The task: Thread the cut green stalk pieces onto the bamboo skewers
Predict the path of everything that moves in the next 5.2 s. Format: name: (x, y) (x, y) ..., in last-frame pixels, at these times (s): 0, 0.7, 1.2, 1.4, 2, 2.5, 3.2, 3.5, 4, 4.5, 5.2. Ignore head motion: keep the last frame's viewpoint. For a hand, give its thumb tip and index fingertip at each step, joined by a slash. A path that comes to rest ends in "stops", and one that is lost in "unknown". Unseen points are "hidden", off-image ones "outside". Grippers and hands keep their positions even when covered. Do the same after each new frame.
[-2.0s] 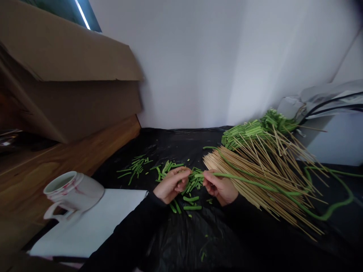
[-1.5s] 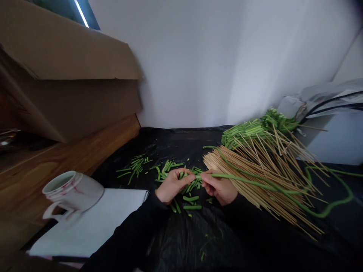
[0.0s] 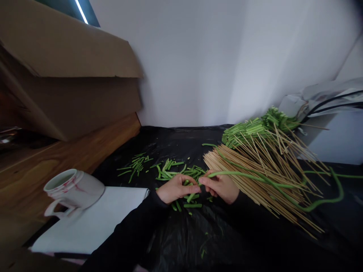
long green bean stalk: (247, 175) (245, 178) (243, 177) (243, 177) (244, 169) (244, 170) (242, 173) (242, 174) (244, 175) (221, 153) (235, 164)
left hand: (201, 190)/(199, 191) (187, 165)/(190, 167) (197, 176)/(196, 179) (198, 178)/(195, 181) (196, 178)/(199, 184) (202, 187)/(201, 193) (197, 175)/(196, 180) (192, 169)/(193, 172) (196, 174)/(194, 177) (172, 156)/(172, 162) (205, 194)/(199, 200)
right hand: (199, 178)/(204, 183) (205, 171)/(206, 176) (204, 172)/(207, 180) (203, 173)/(206, 178) (209, 166)/(216, 184) (202, 174)/(210, 184) (207, 168)/(209, 178) (206, 170)/(206, 174) (204, 171)/(208, 181) (229, 151)/(231, 157) (205, 171)/(204, 181)

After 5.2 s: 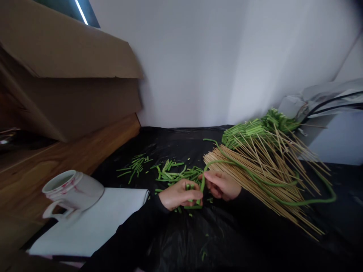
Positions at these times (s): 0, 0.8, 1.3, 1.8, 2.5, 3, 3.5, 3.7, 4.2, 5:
long green bean stalk: (235, 165) (236, 157) (236, 155) (237, 157) (237, 160) (237, 159) (237, 160) (237, 161) stops
left hand: (205, 195)/(199, 201) (201, 182)/(202, 190) (205, 191)/(200, 190) (194, 175)/(194, 176) (187, 168)/(191, 169) (191, 170)/(195, 170) (200, 183)/(200, 184) (201, 184)/(198, 186) (198, 179)/(200, 189) (197, 179)/(194, 183)
right hand: (205, 172)/(205, 182) (205, 172)/(211, 179) (204, 173)/(209, 179) (206, 172)/(209, 176) (205, 174)/(204, 174) (205, 174)/(204, 174) (203, 176)/(201, 175) (209, 170)/(206, 171) (207, 174)/(203, 174) (210, 169)/(208, 169)

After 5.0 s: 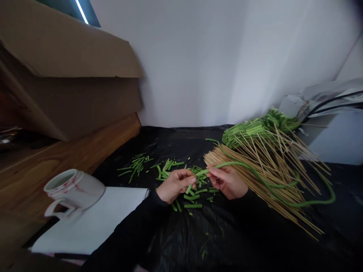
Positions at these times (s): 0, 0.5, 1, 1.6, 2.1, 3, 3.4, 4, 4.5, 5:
long green bean stalk: (238, 163) (242, 170) (242, 171) (239, 171) (241, 165) (242, 169) stops
left hand: (197, 178)/(195, 182) (190, 168)/(190, 171) (185, 163)/(187, 166) (197, 176)/(195, 182) (201, 186)/(196, 180) (202, 189)/(199, 190) (202, 198)/(197, 198) (199, 180)/(194, 188) (202, 188)/(199, 190) (200, 181)/(200, 185)
right hand: (210, 169)/(208, 168) (204, 174)/(203, 171) (205, 173)/(203, 171) (203, 174)/(206, 182) (209, 165)/(213, 178) (206, 169)/(213, 184) (201, 179)/(209, 191) (199, 180)/(206, 189) (207, 170)/(210, 176) (211, 166)/(212, 171)

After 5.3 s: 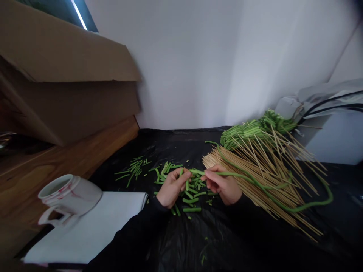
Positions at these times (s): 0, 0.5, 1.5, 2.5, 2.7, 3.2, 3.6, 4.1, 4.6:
long green bean stalk: (237, 175) (238, 180) (230, 177) (231, 178) (231, 177) (227, 174) (221, 177) (214, 169) (223, 167)
left hand: (191, 171)/(191, 178) (174, 161)/(175, 163) (199, 188)/(198, 193) (189, 172)/(186, 176) (186, 169)/(185, 174) (175, 163)/(179, 166) (195, 184)/(195, 192) (198, 194)/(197, 196) (193, 177)/(193, 182)
right hand: (205, 172)/(206, 176) (202, 175)/(203, 179) (203, 176)/(207, 180) (202, 176)/(204, 177) (202, 177)/(203, 177) (204, 175)/(204, 176) (201, 184)/(201, 184) (204, 175)/(206, 177) (206, 173)/(206, 173)

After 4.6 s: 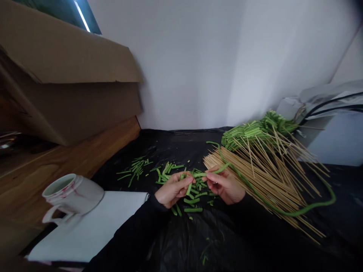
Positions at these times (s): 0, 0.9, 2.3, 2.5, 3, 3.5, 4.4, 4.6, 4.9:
long green bean stalk: (224, 168) (222, 173) (214, 171) (219, 172) (226, 175) (226, 189) (211, 174) (208, 176) (208, 176)
left hand: (194, 177)/(194, 183) (182, 164)/(182, 169) (200, 186)/(199, 191) (197, 180)/(197, 185) (195, 176)/(195, 181) (194, 174)/(192, 181) (198, 187)/(196, 188) (199, 191)/(194, 192) (200, 187)/(198, 192)
right hand: (207, 174)/(208, 174) (202, 178)/(201, 176) (206, 176)/(206, 178) (205, 176)/(205, 176) (201, 178)/(201, 176) (198, 188)/(194, 184) (204, 178)/(202, 182) (208, 174)/(208, 179) (206, 177)/(203, 180)

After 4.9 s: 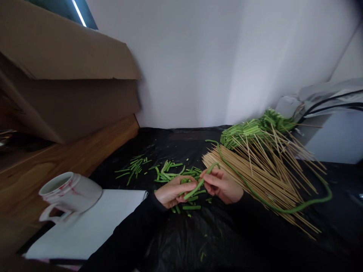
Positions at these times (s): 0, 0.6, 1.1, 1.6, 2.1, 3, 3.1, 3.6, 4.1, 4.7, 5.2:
long green bean stalk: (206, 174) (210, 172) (214, 173) (209, 186) (212, 173) (206, 168) (205, 168) (211, 168) (215, 174) (213, 186) (214, 176)
left hand: (198, 185)/(196, 190) (196, 178)/(192, 182) (191, 171)/(189, 176) (183, 164)/(184, 170) (185, 168)/(186, 173) (199, 182)/(197, 192) (200, 184)/(198, 192) (199, 183)/(198, 187) (194, 174)/(193, 178) (192, 172)/(191, 176) (184, 168)/(187, 170)
right hand: (204, 175)/(201, 177) (206, 172)/(206, 173) (201, 176)/(201, 174) (191, 193)/(189, 188) (199, 184)/(198, 181) (203, 175)/(201, 180) (202, 176)/(201, 181) (205, 173)/(206, 177) (201, 175)/(204, 174) (197, 184)/(195, 185) (197, 184)/(196, 182)

